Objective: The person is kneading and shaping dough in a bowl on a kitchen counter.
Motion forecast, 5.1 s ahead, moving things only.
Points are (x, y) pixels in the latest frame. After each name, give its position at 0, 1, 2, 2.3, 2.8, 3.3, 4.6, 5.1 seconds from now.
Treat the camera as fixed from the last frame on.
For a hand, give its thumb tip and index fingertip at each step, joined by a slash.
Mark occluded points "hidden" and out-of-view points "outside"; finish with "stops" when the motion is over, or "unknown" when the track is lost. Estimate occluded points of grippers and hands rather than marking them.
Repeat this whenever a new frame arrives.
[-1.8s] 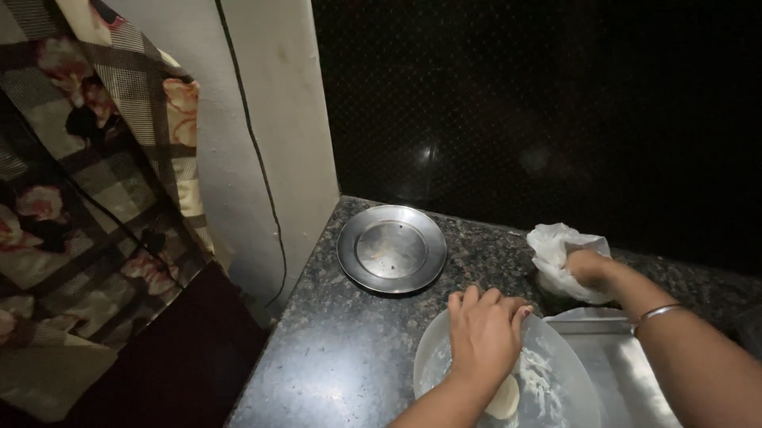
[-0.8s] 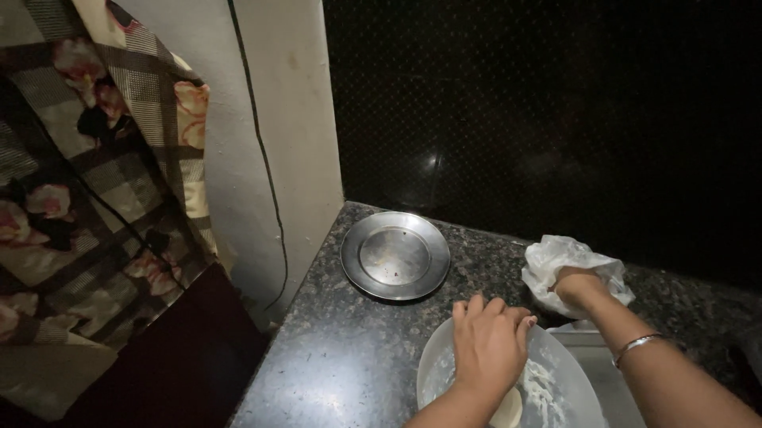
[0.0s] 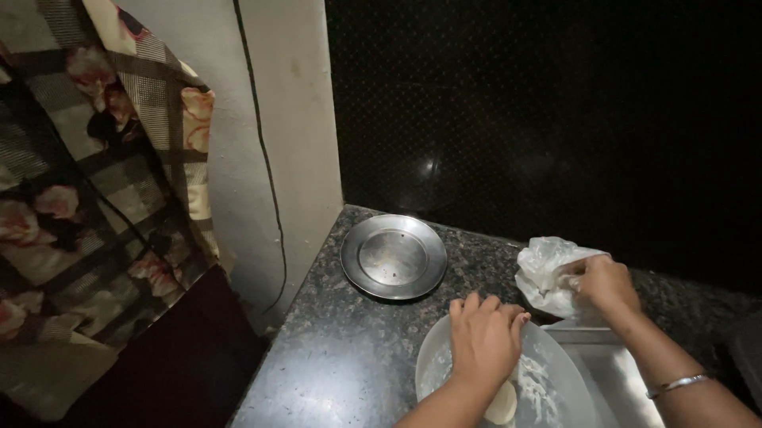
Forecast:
pale dough ball: (502, 404) (493, 411) hidden hidden (564, 417) (526, 413) (492, 359) (522, 408)
left hand: (525, 316)/(520, 315) (489, 338)/(493, 331) (503, 342)/(532, 342) (501, 330)/(580, 342) (535, 308)/(587, 303) (482, 277)/(559, 274) (462, 281)/(527, 292) (457, 285)/(564, 282)
right hand: (567, 284)/(566, 273) (507, 403)/(494, 379) (506, 373)/(497, 336) (512, 370)/(486, 329) (565, 370)/(557, 310) (559, 421)/(547, 345) (526, 365)/(542, 329) (545, 364)/(545, 311)

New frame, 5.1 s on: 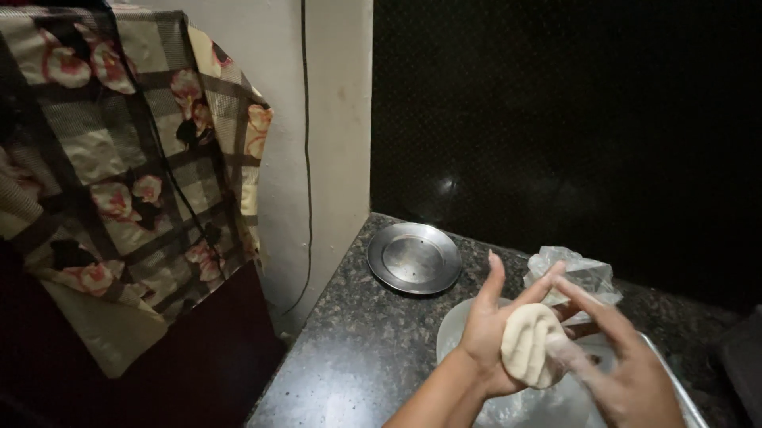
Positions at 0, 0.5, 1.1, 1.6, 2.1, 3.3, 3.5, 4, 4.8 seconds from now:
pale dough ball: (531, 345) (556, 343) (557, 345) (549, 348) (552, 334) (545, 322) (544, 310) (548, 319) (560, 324)
left hand: (483, 259)/(567, 265) (554, 323)/(554, 322) (554, 362)/(546, 336) (545, 347)/(522, 325) (522, 321)/(518, 316) (504, 306)/(506, 297) (529, 317)/(520, 290) (545, 317)/(541, 306) (541, 333)/(550, 326)
right hand: (551, 330)/(553, 294) (574, 333)/(563, 323) (576, 328)/(558, 327) (582, 342)/(564, 330) (596, 334)/(580, 329) (601, 332)/(576, 332) (604, 327)/(567, 310) (566, 342)/(572, 299) (596, 357)/(580, 321)

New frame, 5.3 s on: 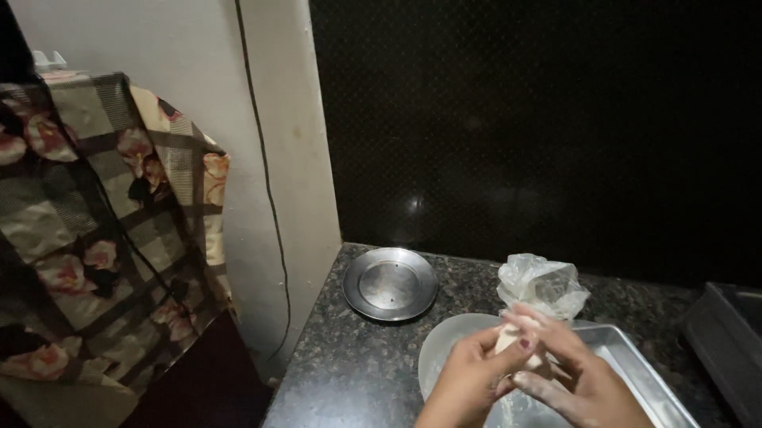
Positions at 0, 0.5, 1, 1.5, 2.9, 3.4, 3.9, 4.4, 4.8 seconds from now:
pale dough ball: (519, 350) (528, 357) (513, 335) (543, 364) (519, 336) (520, 383) (551, 369) (591, 352) (586, 356)
left hand: (515, 340)/(529, 335) (494, 344)/(500, 344) (519, 337)/(502, 304) (533, 352)/(537, 355) (497, 312)/(538, 308) (473, 285)/(522, 280) (519, 295)/(575, 297) (563, 295)/(593, 300) (556, 309)/(599, 302)
right hand: (528, 366)/(525, 313) (568, 354)/(560, 339) (540, 351)/(578, 293) (538, 387)/(531, 329) (546, 335)/(532, 289) (492, 348)/(488, 305) (526, 345)/(547, 264) (597, 296)/(623, 213) (585, 390)/(591, 323)

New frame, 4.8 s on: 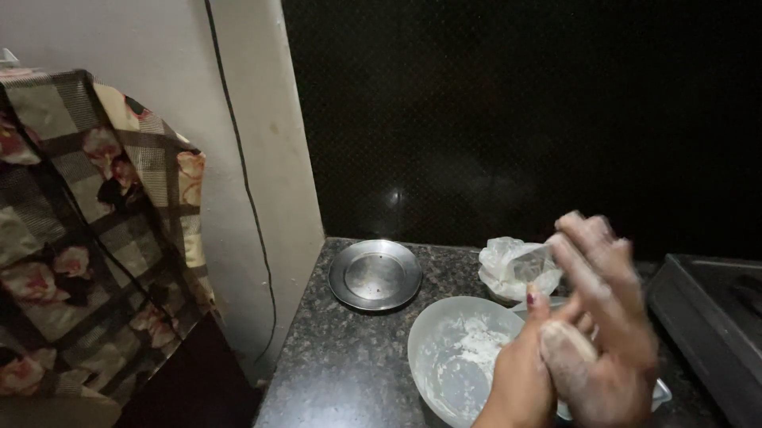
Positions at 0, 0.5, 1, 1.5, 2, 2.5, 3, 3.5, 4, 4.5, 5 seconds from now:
pale dough ball: (564, 342) (558, 344) (527, 351) (507, 342) (508, 353) (588, 310) (602, 261) (580, 276) (518, 340) (498, 375) (503, 381)
left hand: (534, 298)/(574, 288) (515, 292)/(568, 277) (480, 277)/(549, 267) (447, 264)/(508, 254) (464, 229)/(525, 218) (514, 137)/(591, 103) (552, 119)/(606, 81) (515, 176)/(569, 154) (507, 321)/(510, 318) (491, 356)/(506, 364) (489, 374)/(479, 351)
right hand: (565, 379)/(567, 310) (549, 309)/(564, 248) (536, 324)/(538, 264) (529, 310)/(518, 271) (528, 313)/(507, 262) (639, 335)/(582, 181) (642, 277)/(635, 125) (572, 298)/(588, 172) (529, 343)/(520, 301) (528, 377)/(504, 338) (496, 403)/(494, 362)

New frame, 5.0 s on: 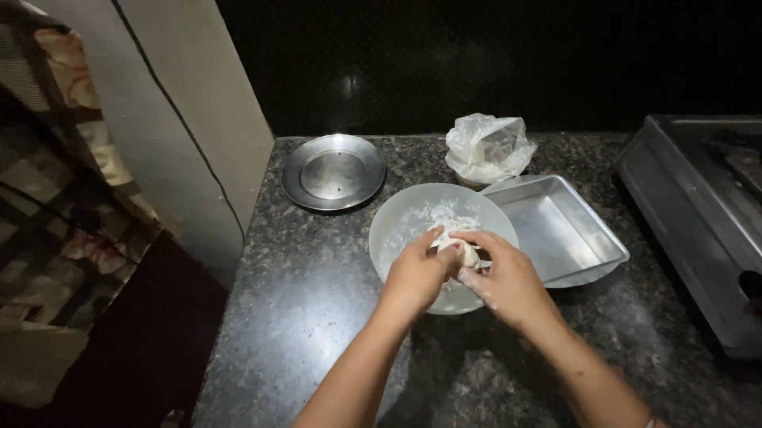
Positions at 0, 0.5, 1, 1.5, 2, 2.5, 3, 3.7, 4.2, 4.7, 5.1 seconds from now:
pale dough ball: (466, 254) (457, 270) stops
left hand: (451, 250)/(441, 229) (437, 232)/(434, 221) (427, 216)/(417, 193) (414, 209)/(395, 181) (410, 208)/(390, 179) (403, 211)/(394, 194) (405, 211)/(401, 199) (409, 214)/(408, 202) (419, 188)/(415, 157) (426, 156)/(420, 132) (436, 118)/(429, 104)
right hand: (458, 275)/(455, 238) (468, 253)/(463, 225) (470, 213)/(463, 200) (473, 202)/(484, 185) (473, 183)/(467, 208) (456, 221)/(467, 191) (458, 224)/(466, 189) (466, 222)/(462, 196) (477, 174)/(465, 183) (490, 140)/(468, 154) (528, 67)/(483, 122)

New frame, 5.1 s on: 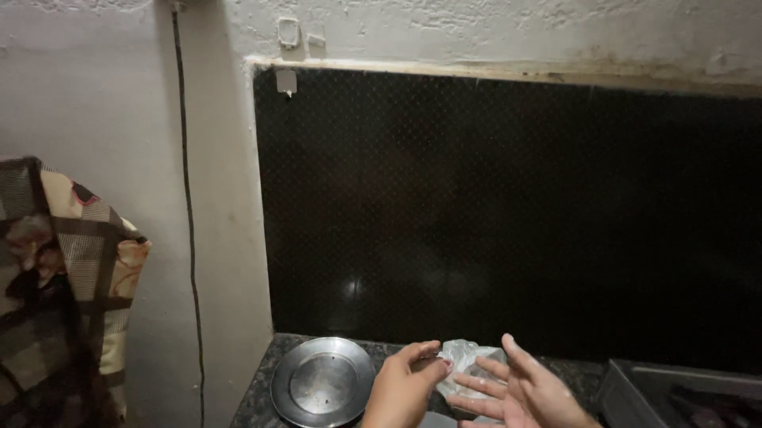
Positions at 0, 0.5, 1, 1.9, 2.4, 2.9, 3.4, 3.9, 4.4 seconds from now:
left hand: (440, 364)/(433, 345) (448, 288)/(436, 313) (448, 316)/(462, 322) (433, 383)/(430, 341) (427, 363)/(434, 340) (433, 365)/(440, 344) (439, 366)/(444, 358) (457, 396)/(450, 371) (429, 424)/(434, 408)
right hand: (511, 333)/(477, 364) (527, 285)/(476, 320) (509, 323)/(468, 330) (608, 331)/(588, 292) (549, 390)/(548, 375) (555, 377)/(542, 366) (547, 379)/(543, 372) (498, 405)/(488, 382) outside

